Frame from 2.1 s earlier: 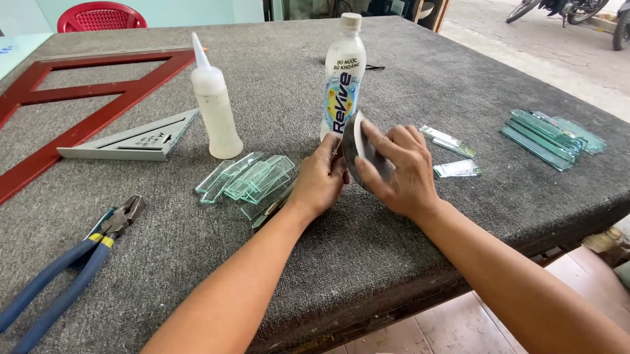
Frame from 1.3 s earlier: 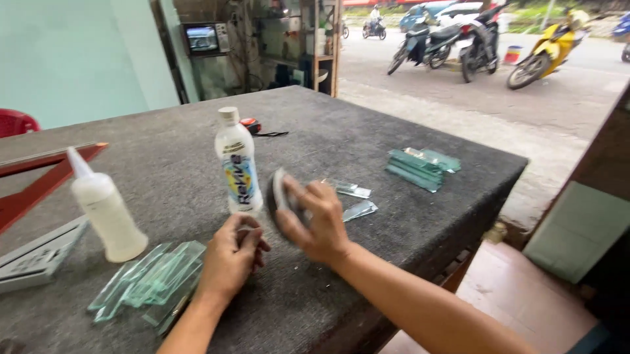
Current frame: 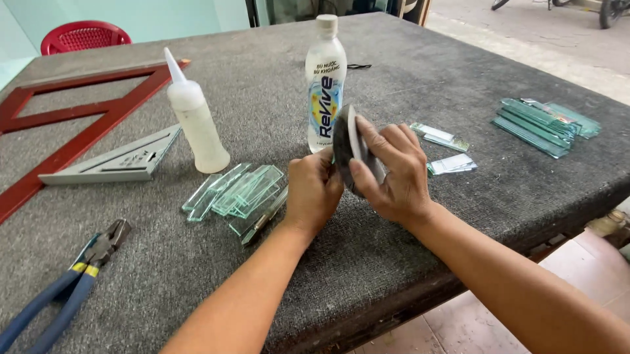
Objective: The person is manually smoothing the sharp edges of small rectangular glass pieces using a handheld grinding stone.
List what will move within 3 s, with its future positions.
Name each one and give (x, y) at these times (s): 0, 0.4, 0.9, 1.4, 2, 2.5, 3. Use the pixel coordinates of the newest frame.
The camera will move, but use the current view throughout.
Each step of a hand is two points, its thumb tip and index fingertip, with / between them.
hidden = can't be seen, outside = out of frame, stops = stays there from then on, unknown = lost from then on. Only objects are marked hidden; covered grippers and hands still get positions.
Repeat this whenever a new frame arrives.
round dark grinding stone disc: (351, 150) (356, 148) (346, 151) (357, 166) (380, 134) (364, 142) (370, 148)
small rectangular glass strip: (332, 159) (336, 156) (327, 156) (328, 159) (315, 150) (329, 152) (330, 156)
left hand: (354, 157)/(361, 161) (356, 157)/(357, 161) (343, 156)/(344, 163) (337, 159)/(343, 156) (328, 155)/(320, 160) (346, 155)/(333, 159) (342, 163)/(342, 164)
right hand: (352, 161)/(356, 117) (360, 158)/(363, 113) (343, 163)/(352, 119) (355, 167)/(348, 133) (377, 137)/(383, 119) (367, 155)/(372, 111) (370, 159)/(376, 114)

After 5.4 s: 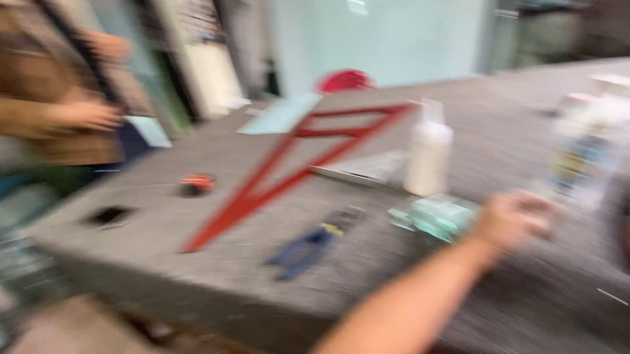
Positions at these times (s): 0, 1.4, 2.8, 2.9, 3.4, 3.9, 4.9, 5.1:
round dark grinding stone disc: (626, 231) (620, 234) outside outside outside outside outside outside
small rectangular glass strip: hidden (550, 241) (577, 232) (579, 226) (572, 231) (574, 236) (582, 263) (491, 190)
left hand: (547, 231)/(553, 207) (556, 223)/(556, 230) (577, 215)/(574, 224) (571, 209)/(567, 219) (572, 205)/(585, 220) (576, 222)/(588, 241) (594, 239)/(587, 260) (498, 178)/(494, 191)
right hand: (576, 210)/(586, 172) (621, 256)/outside outside outside outside outside outside outside

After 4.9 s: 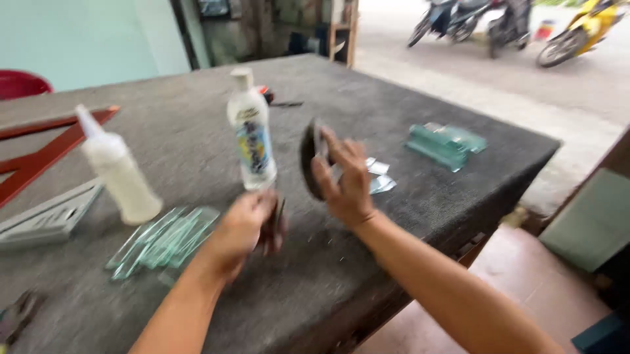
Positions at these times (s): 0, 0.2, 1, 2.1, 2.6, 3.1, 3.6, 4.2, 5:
round dark grinding stone disc: (314, 159) (319, 156) (445, 158) (376, 164) (357, 169) (267, 187) (295, 184) (289, 181) (287, 191)
small rectangular glass strip: (277, 216) (192, 183) (256, 199) (273, 212) (271, 201) (256, 202) (261, 196) (265, 200) (250, 185)
left hand: (276, 194)/(278, 213) (192, 169)/(196, 183) (274, 184)/(264, 184) (273, 204)/(273, 201) (267, 203)/(269, 198) (273, 198)/(278, 200) (265, 198)/(266, 210) (263, 201)/(261, 219) (249, 184)/(256, 183)
right hand: (316, 160)/(323, 129) (324, 158)/(330, 124) (455, 143)/(451, 131) (372, 174)/(384, 143) (354, 179)/(363, 149) (267, 190)/(270, 153) (295, 162)/(299, 144) (289, 171)/(293, 158) (283, 180)/(289, 163)

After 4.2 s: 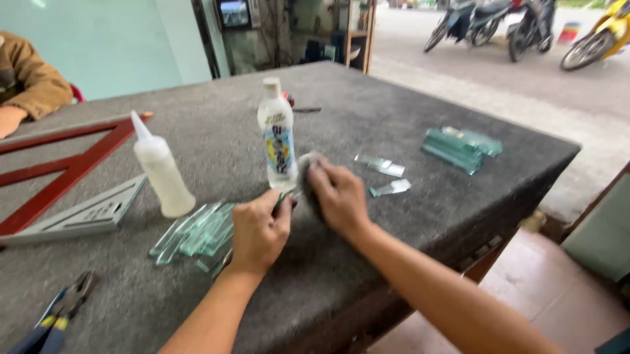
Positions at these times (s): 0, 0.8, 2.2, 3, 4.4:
round dark grinding stone disc: (310, 181) (308, 190) (301, 199) (303, 205) (296, 190)
small rectangular glass strip: (288, 198) (277, 183) (281, 199) stops
left hand: (287, 198)/(284, 214) (276, 181)/(282, 181) (281, 197)/(288, 195) (283, 207)/(291, 204) (295, 205)/(299, 207)
right hand: (311, 171)/(313, 160) (305, 180)/(309, 164) (302, 185)/(295, 169) (308, 194)/(295, 175) (298, 201)/(300, 170)

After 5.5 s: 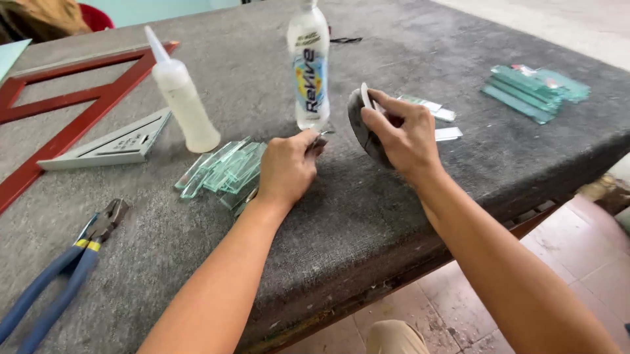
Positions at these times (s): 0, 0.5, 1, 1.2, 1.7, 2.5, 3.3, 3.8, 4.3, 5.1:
round dark grinding stone disc: (367, 125) (359, 133) (351, 145) (371, 128) (367, 117) (358, 99) (347, 130) (333, 138) (357, 134) (359, 142)
small rectangular glass strip: (322, 135) (322, 140) (329, 150) (320, 136) (314, 136) (330, 142) (321, 143) (312, 148) (312, 140) (330, 137)
left hand: (325, 145)/(326, 146) (326, 148)/(328, 144) (317, 159)/(330, 162) (322, 144)/(327, 148) (324, 136)/(322, 140) (332, 145)/(331, 152) (338, 146)/(335, 147) (330, 144)/(332, 153) (323, 138)/(323, 135) (329, 143)/(335, 136)
right hand: (364, 112)/(369, 91) (355, 131)/(357, 103) (347, 142)/(345, 125) (368, 114)/(369, 93) (366, 120)/(379, 84) (357, 109)/(362, 83) (343, 136)/(352, 92) (331, 150)/(336, 106) (358, 123)/(347, 97) (354, 120)/(346, 108)

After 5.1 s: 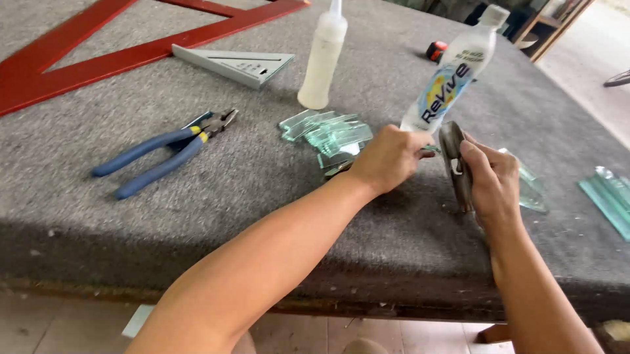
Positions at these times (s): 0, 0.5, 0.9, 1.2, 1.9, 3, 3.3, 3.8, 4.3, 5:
round dark grinding stone disc: (455, 166) (477, 166) (449, 150) (442, 149) (478, 149) (474, 150) (440, 158) (433, 156) (446, 152) (472, 142)
small rectangular glass strip: (428, 148) (420, 133) (419, 148) (417, 146) (426, 146) (407, 134) (407, 135) (404, 152) (401, 170) (400, 142)
left hand: (423, 153)/(433, 150) (429, 138)/(423, 146) (429, 160)/(421, 153) (420, 158)/(420, 154) (421, 153)/(426, 154) (415, 115)/(417, 129) (409, 120)/(420, 133) (425, 144)/(428, 152) (413, 181)/(436, 179) (404, 133)/(401, 139)
right hand: (466, 145)/(457, 131) (485, 136)/(491, 128) (451, 157)/(470, 123) (445, 150)/(458, 119) (488, 142)/(504, 120) (486, 147)/(498, 120) (435, 183)/(452, 133) (428, 180)/(445, 134) (444, 175)/(461, 130) (469, 150)/(490, 119)

